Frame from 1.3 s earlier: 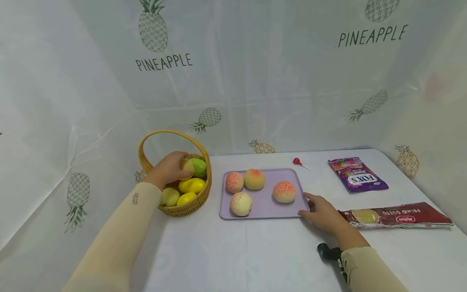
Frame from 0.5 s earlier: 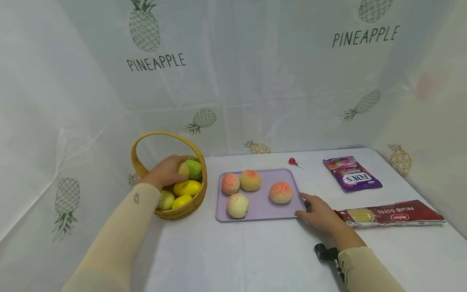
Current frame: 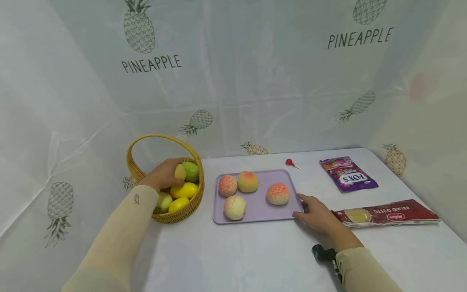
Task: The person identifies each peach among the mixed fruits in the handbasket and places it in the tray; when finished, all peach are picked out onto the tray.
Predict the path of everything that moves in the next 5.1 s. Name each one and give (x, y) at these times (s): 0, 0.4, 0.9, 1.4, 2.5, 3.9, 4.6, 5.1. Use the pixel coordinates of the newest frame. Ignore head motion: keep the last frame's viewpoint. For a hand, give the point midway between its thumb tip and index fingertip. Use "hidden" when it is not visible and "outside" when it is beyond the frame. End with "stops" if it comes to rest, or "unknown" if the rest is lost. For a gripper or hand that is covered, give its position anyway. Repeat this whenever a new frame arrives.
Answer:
pale yellow peach: (177, 172) (176, 172) (175, 172) (170, 172) (162, 177) (173, 188) (190, 192) (201, 196)
left hand: (181, 172) (181, 173) (180, 173) (175, 172) (167, 175) (179, 188) (198, 192) (210, 197)

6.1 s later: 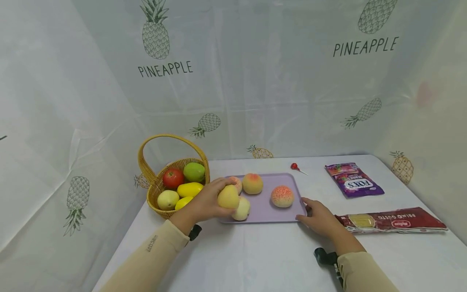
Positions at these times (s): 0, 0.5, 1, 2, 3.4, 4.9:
pale yellow peach: (228, 198) (240, 195) (248, 196) (257, 199) (263, 203) hidden
left hand: (237, 199) (249, 197) (257, 199) (266, 202) (271, 208) unknown

